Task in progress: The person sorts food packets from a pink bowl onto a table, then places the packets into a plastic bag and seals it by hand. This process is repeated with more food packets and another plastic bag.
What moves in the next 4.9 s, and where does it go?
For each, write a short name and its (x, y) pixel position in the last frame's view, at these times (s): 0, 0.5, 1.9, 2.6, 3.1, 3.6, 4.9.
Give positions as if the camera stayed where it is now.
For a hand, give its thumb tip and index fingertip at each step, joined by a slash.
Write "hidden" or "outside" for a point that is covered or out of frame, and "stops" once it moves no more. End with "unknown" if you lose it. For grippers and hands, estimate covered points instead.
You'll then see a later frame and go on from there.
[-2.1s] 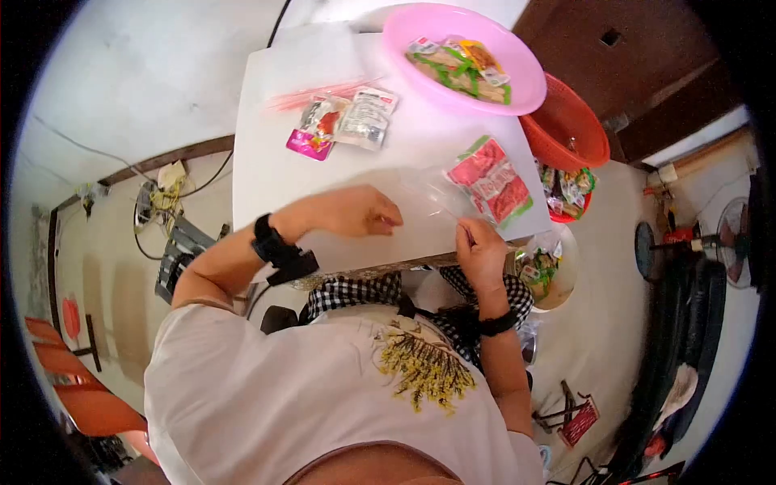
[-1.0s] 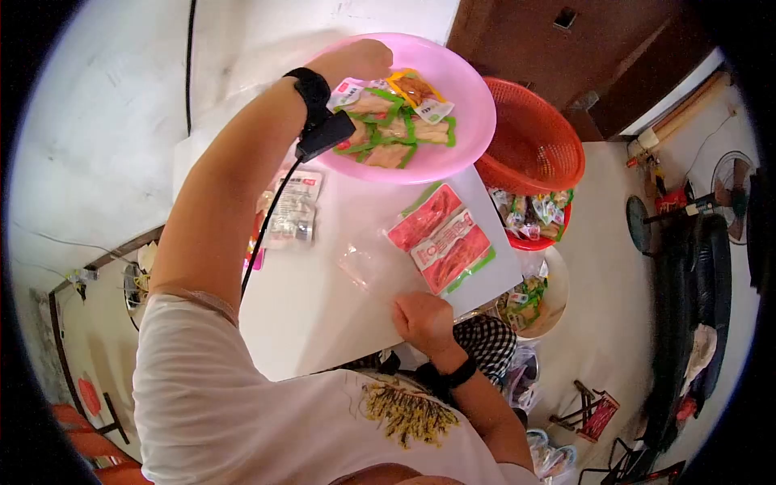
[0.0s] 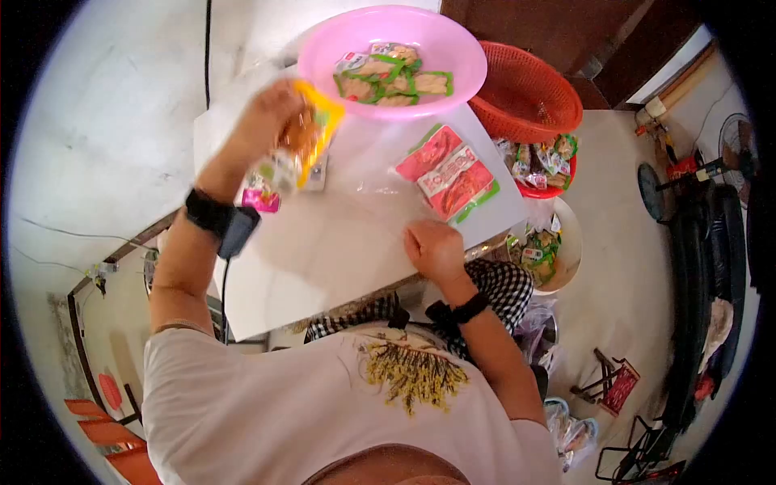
clear zip bag with red and green packets: (427, 182) (433, 203) (445, 213) (448, 203) (443, 204) (433, 206) (352, 264)
yellow snack packet: (303, 133) (295, 275) (428, 250) (449, 204) (445, 187) (440, 188) hidden
left hand: (303, 96)/(310, 91) (288, 286)/(270, 253) (413, 251)/(431, 227) (424, 233)/(434, 208) (417, 243)/(429, 225) (365, 242)/(378, 233) (283, 206)/(287, 199)
right hand: (408, 234)/(414, 236) (416, 252)/(419, 248) (449, 245)/(454, 233) (431, 258)/(436, 248) (440, 260)/(442, 248) (437, 279)/(435, 270) (454, 229)/(468, 227)

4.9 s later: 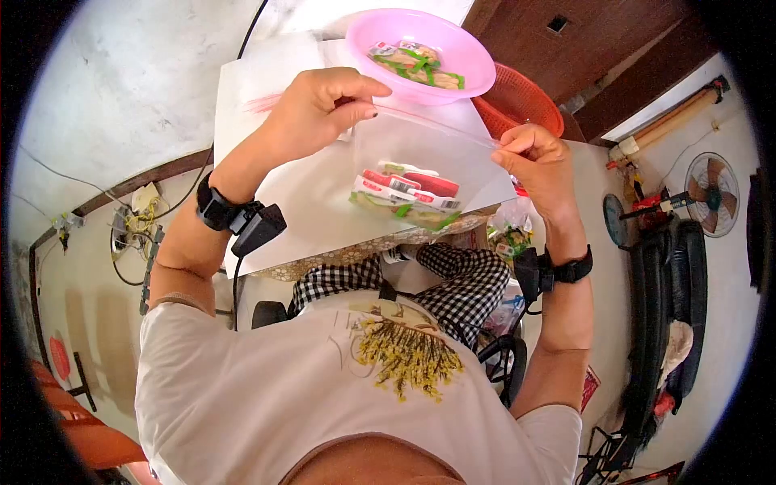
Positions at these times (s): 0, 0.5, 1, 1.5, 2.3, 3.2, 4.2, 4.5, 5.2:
clear zip bag with red and green packets: (415, 170) (411, 176) (411, 178) (414, 178) (419, 181) (485, 194) (528, 330) (516, 329) hidden
left hand: (372, 109)/(377, 105) (390, 115)/(390, 121) (402, 134)/(405, 124) (392, 117)/(386, 118) (425, 118)/(429, 115) (418, 112)/(427, 105) (415, 231)/(440, 210) (417, 234)/(444, 211) (387, 183)/(394, 145)
right hand: (493, 155)/(504, 153) (441, 150)/(450, 111) (436, 138)/(447, 140) (440, 138)/(449, 141) (442, 131)/(449, 128) (544, 188)/(543, 191) (552, 329)/(550, 332) (528, 335)/(527, 338) (565, 227)/(565, 224)

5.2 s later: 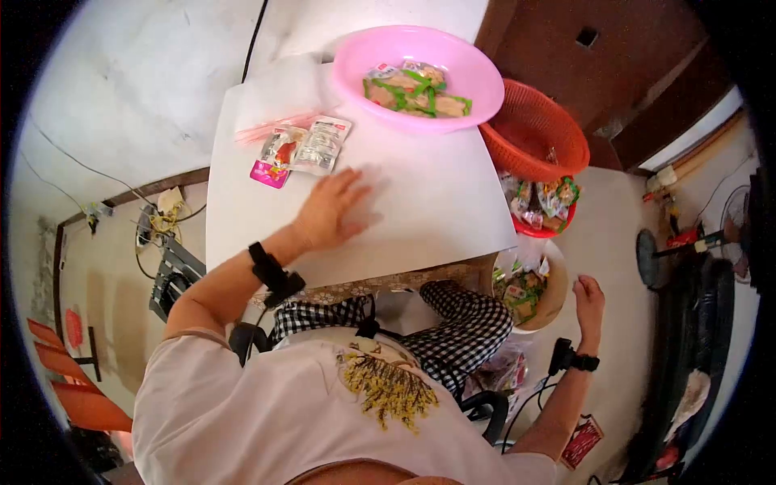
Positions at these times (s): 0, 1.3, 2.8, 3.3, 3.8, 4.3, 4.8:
green-edged snack packet: hidden (419, 86) (363, 166) stops
green-edged snack packet: (381, 90) (381, 90) (381, 90) (381, 90) (381, 90) (375, 91) (385, 73)
left hand: (360, 226)/(368, 185) (339, 212)/(342, 175) (331, 199)/(337, 170) stops
right hand: (577, 283)/(578, 279) (405, 77)/(415, 79) (409, 98)/(406, 93) (443, 55)/(448, 59) (429, 77)/(433, 69) (381, 112)/(377, 97) (391, 70)/(394, 71)

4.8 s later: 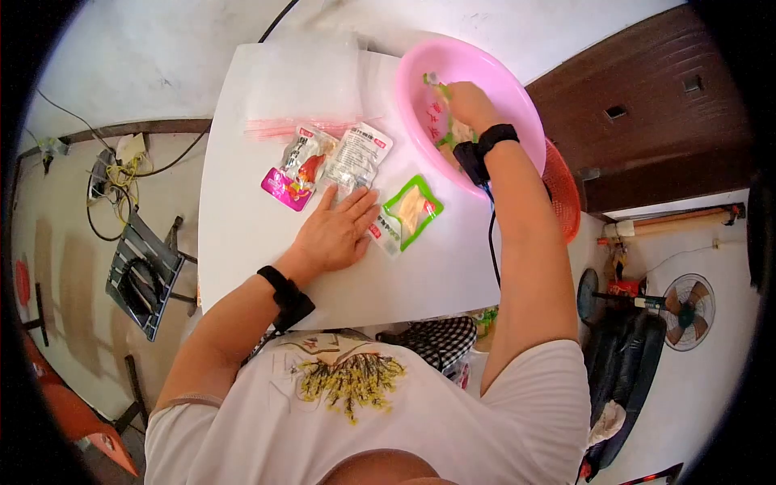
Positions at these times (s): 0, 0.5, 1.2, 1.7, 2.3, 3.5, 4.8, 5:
green-edged snack packet: (405, 215) (405, 215) (405, 215) (405, 215) (405, 215) (405, 215) (361, 221) (350, 239)
green-edged snack packet: (441, 97) (537, 150) (433, 248) (434, 230) stops
clear zip bag: hidden hidden hidden hidden (313, 85) (418, 276) (431, 282) (425, 278)
left hand: (362, 238)/(374, 207) (361, 238)/(375, 209) (364, 238)/(377, 208) (365, 240)/(375, 207) (295, 123)/(288, 121) (369, 315)/(378, 312) (351, 221)/(350, 213) (305, 194)/(291, 173)
right hand: (451, 98)/(450, 98) (575, 149)/(567, 141) (425, 266)/(445, 231) (406, 262)/(435, 225) (422, 271)/(441, 255) (409, 311)/(416, 303) (435, 325)/(439, 323) (441, 324)/(445, 321)

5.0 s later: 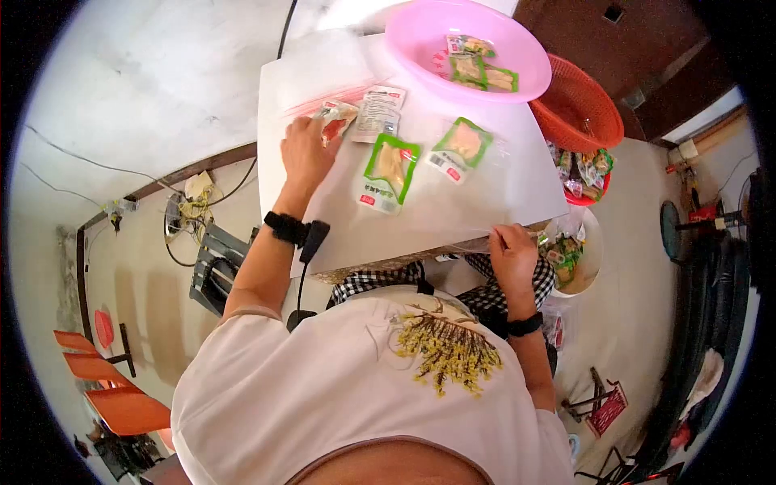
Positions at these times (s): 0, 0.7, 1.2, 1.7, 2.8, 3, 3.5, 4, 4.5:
magenta and white snack packet: (332, 124) (336, 166) (426, 250) (451, 210) (483, 194) (490, 184) (507, 170) (385, 210) (301, 145)
clear zip bag: (463, 188) (464, 193) (465, 194) (483, 202) (494, 204) (499, 200) (494, 190) (412, 192) (312, 159)
left hand: (338, 142)/(323, 129) (319, 177)/(330, 168) (410, 246)/(419, 240) (430, 226)/(430, 215) (465, 219)/(479, 210) (476, 212)/(487, 203) (489, 189)/(492, 182) (383, 136)/(386, 118) (282, 189)/(292, 181)
right hand: (493, 234)/(496, 229) (492, 229)/(496, 229) (487, 234)/(491, 231) (467, 249)/(469, 244) (489, 252)/(492, 244) (488, 252)/(491, 243) (509, 244)/(509, 233) (495, 119)/(489, 111) (347, 186)/(341, 184)

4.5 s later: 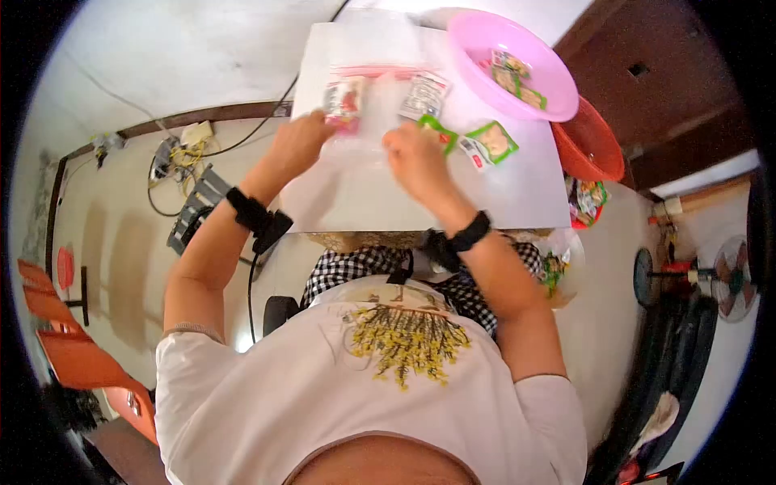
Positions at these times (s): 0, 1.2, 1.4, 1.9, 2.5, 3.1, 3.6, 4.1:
magenta and white snack packet with silver back: (424, 97) (434, 89) (426, 86) (423, 74) (324, 230) (337, 206) (341, 231) (326, 194)
clear zip bag: (361, 115) (357, 137) (345, 143) (342, 133) (337, 148) (333, 150) (335, 146) (340, 141)
left hand: (317, 140)/(329, 134) (433, 110)/(425, 88) (433, 104)/(428, 100) (397, 81)/(408, 71) (300, 226)/(309, 216) (317, 202)/(326, 191) (326, 242)/(336, 209) (307, 196)/(312, 182)
right hand: (394, 149)/(388, 146) (378, 191)/(372, 179) (376, 196)/(370, 183) (381, 187)/(377, 178) (373, 177)/(376, 175) (369, 176)/(373, 174) (372, 166)/(379, 168) (378, 176)/(375, 170)

